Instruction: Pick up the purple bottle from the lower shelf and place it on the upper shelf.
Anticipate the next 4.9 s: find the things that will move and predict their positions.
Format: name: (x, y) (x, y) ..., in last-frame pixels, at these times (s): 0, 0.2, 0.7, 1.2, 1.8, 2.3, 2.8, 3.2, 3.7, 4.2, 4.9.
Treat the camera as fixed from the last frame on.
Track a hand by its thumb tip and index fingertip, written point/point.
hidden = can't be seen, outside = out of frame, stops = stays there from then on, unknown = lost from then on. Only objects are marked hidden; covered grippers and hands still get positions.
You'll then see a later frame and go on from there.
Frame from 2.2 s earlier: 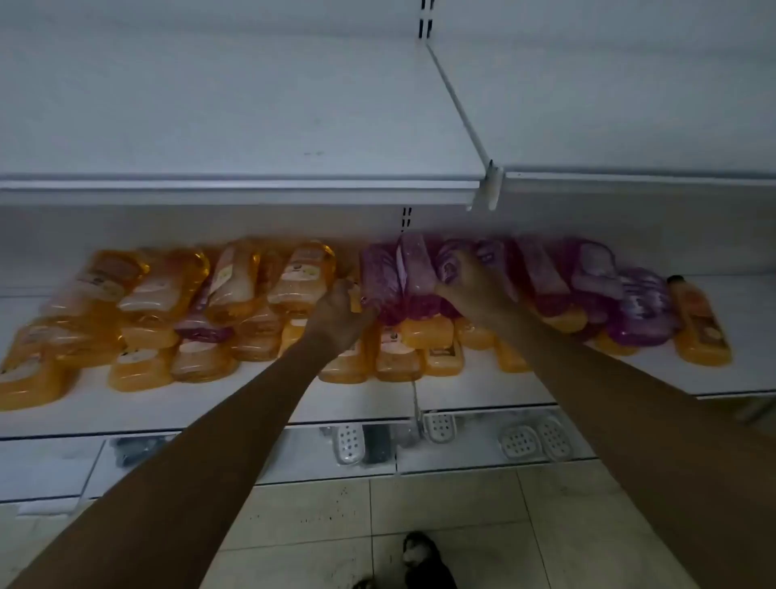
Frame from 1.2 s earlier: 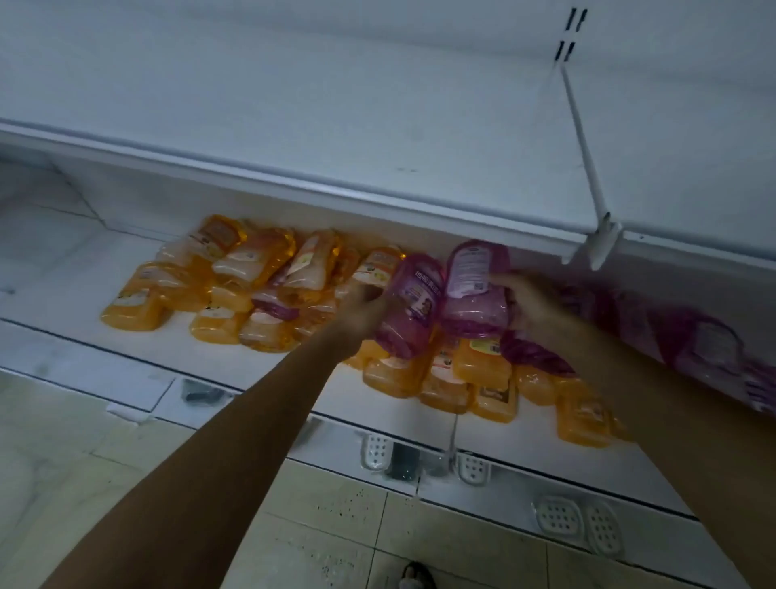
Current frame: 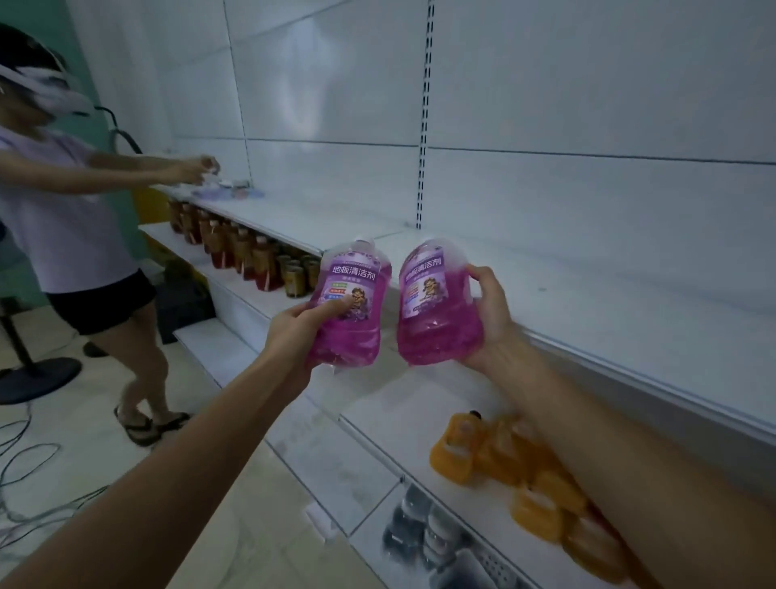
purple floor cleaner bottle: (350, 304) (362, 262) (383, 231) stops
purple floor cleaner bottle: (436, 304) (445, 249) (438, 246) (431, 236) stops
purple floor cleaner bottle: outside outside outside outside outside outside outside outside outside outside (498, 574)
purple floor cleaner bottle: outside outside outside outside outside outside outside outside outside outside (638, 572)
left hand: (355, 302)/(345, 302) (369, 256)/(355, 262) (385, 219)/(380, 227) (397, 222)/(401, 215) (550, 274)/(570, 251) outside outside outside outside outside outside/(490, 514)
right hand: (449, 261)/(413, 281) (437, 221)/(426, 233) (442, 224)/(442, 231) (449, 216)/(448, 218) (610, 273)/(653, 245) outside outside outside outside outside outside/(640, 489)

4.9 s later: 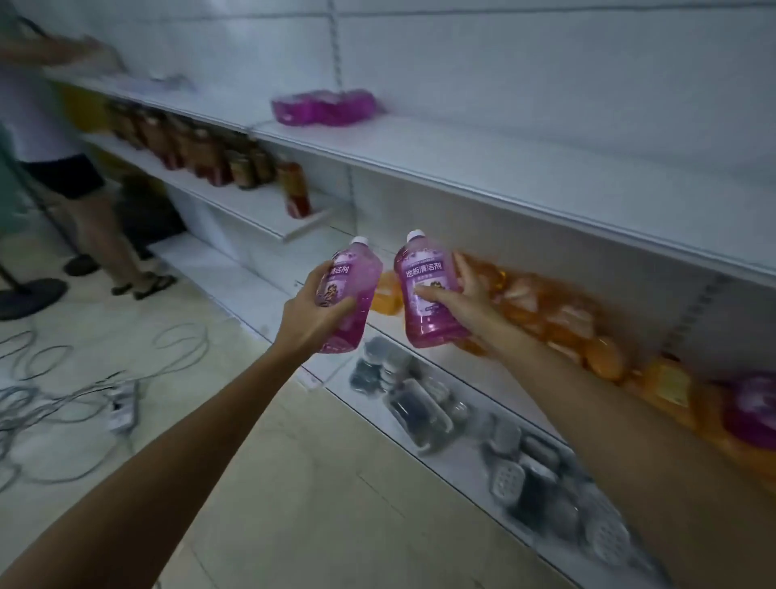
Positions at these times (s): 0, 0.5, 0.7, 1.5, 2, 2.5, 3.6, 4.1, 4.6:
purple floor cleaner bottle: (303, 109) (303, 109) (303, 109) (303, 109) (299, 99) (308, 91) hidden hidden hidden
purple floor cleaner bottle: (347, 295) (266, 154) (300, 113) (373, 112) (366, 115) stops
purple floor cleaner bottle: (429, 290) (348, 132) (382, 97) (414, 125) (408, 123) (409, 124) hidden hidden hidden
left hand: (364, 294)/(336, 259) (279, 159)/(252, 111) (314, 112)/(289, 75) (382, 96)/(383, 97) (333, 117)/(330, 97) (335, 111)/(346, 88) (628, 374)/(666, 348) (717, 434)/(730, 419) (756, 389)/(723, 382)
right hand: (416, 292)/(442, 252) (334, 124)/(369, 72) (370, 85)/(402, 45) (405, 102)/(434, 110) (377, 96)/(416, 106) (390, 95)/(420, 95) outside outside outside

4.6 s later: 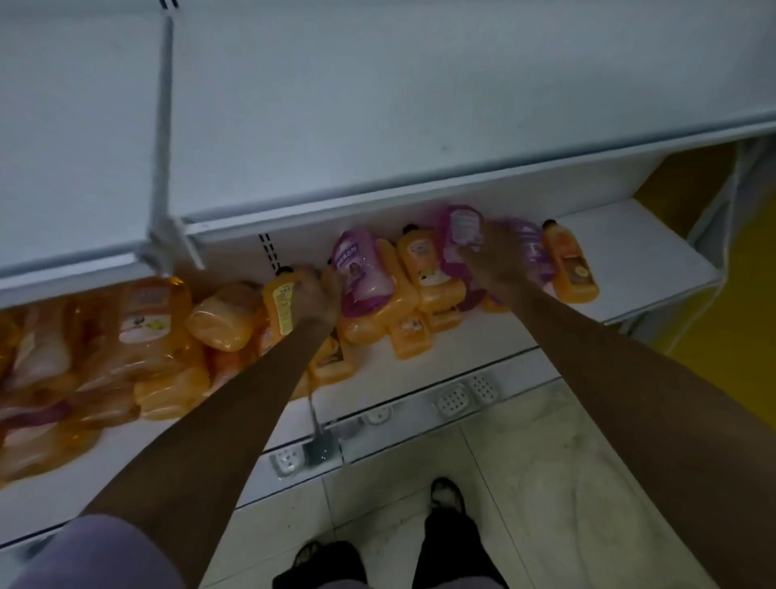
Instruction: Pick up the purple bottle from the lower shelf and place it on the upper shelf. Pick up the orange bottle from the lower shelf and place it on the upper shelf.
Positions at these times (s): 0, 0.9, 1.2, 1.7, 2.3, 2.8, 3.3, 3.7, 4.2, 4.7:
purple floor cleaner bottle: (361, 271) (358, 279) (264, 342) hidden hidden hidden hidden hidden hidden hidden
purple floor cleaner bottle: (462, 239) (465, 237) (357, 276) outside hidden hidden hidden hidden hidden hidden
left hand: (337, 273)/(319, 278) (367, 267)/(342, 281) (264, 328)/(252, 344) unknown
right hand: (455, 243)/(477, 232) (451, 226)/(439, 228) (344, 265)/(334, 282) outside unknown

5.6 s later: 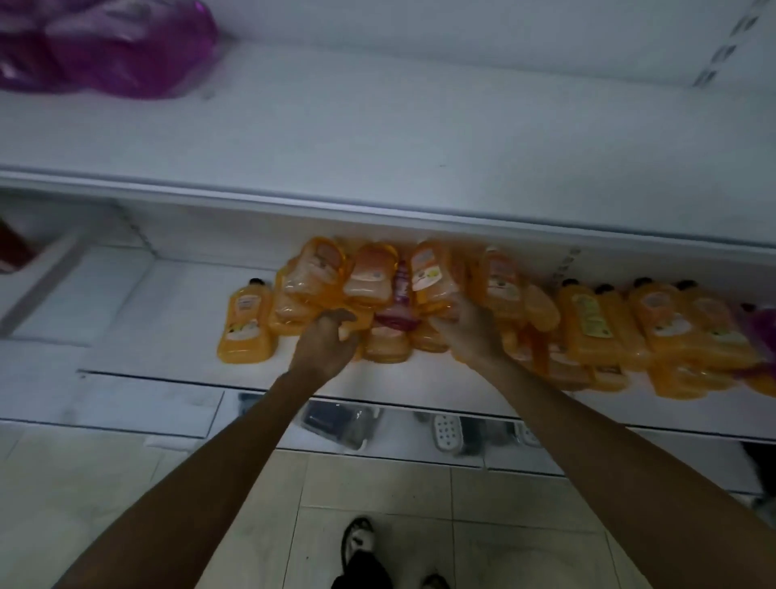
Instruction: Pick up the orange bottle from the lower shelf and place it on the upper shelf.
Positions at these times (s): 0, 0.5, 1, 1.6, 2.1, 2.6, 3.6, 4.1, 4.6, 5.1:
orange bottle with white cap: (318, 270) (319, 267) (307, 268) (535, 374) outside outside outside outside hidden hidden
orange bottle with white cap: (371, 274) (367, 271) (363, 267) (613, 414) outside outside outside outside hidden hidden
left hand: (355, 332)/(355, 319) (324, 257)/(298, 271) (306, 279)/(310, 278) (558, 371)/(523, 334) outside outside outside outside outside outside

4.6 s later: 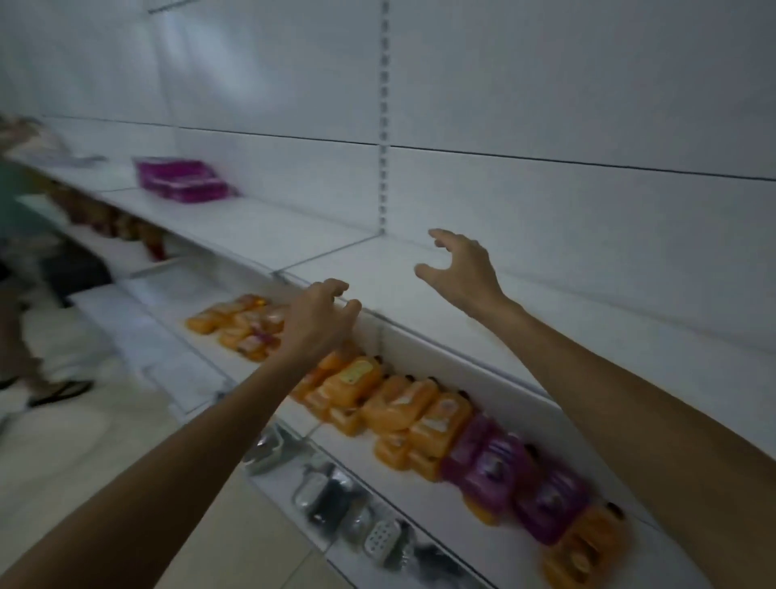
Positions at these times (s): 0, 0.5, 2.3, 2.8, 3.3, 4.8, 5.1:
orange bottle with black cap: (206, 321) (206, 321) (206, 321) (192, 306) (175, 289) (265, 221) (274, 220)
orange bottle with black cap: (263, 318) (263, 318) (263, 318) (242, 308) (217, 296) (320, 231) (319, 227)
left hand: (355, 297)/(346, 281) (140, 330)/(135, 322) (199, 298)/(201, 300) unknown
right hand: (416, 265)/(431, 227) (190, 309)/(189, 284) (240, 307)/(257, 310) unknown

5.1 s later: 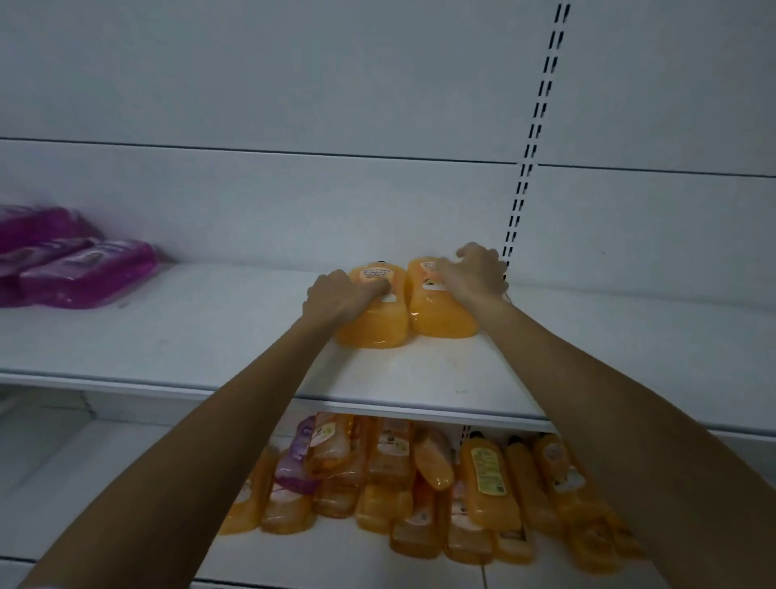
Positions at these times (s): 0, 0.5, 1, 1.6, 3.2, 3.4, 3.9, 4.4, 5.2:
orange bottle with white cap: (215, 449) (215, 449) (215, 449) (215, 449) (206, 446) (236, 461) outside outside outside
orange bottle with white cap: (329, 443) (329, 443) (329, 443) (329, 443) (323, 453) (350, 505) outside hidden outside
left hand: (386, 274)/(348, 275) (289, 290)/(276, 263) outside (34, 542)/(49, 513) (200, 458)/(208, 444) (218, 480)/(236, 462) outside outside outside
right hand: (439, 254)/(460, 252) (372, 252)/(392, 211) (85, 403)/(106, 358) (162, 501)/(179, 483) (299, 432)/(316, 435) (305, 496)/(338, 486) outside unknown

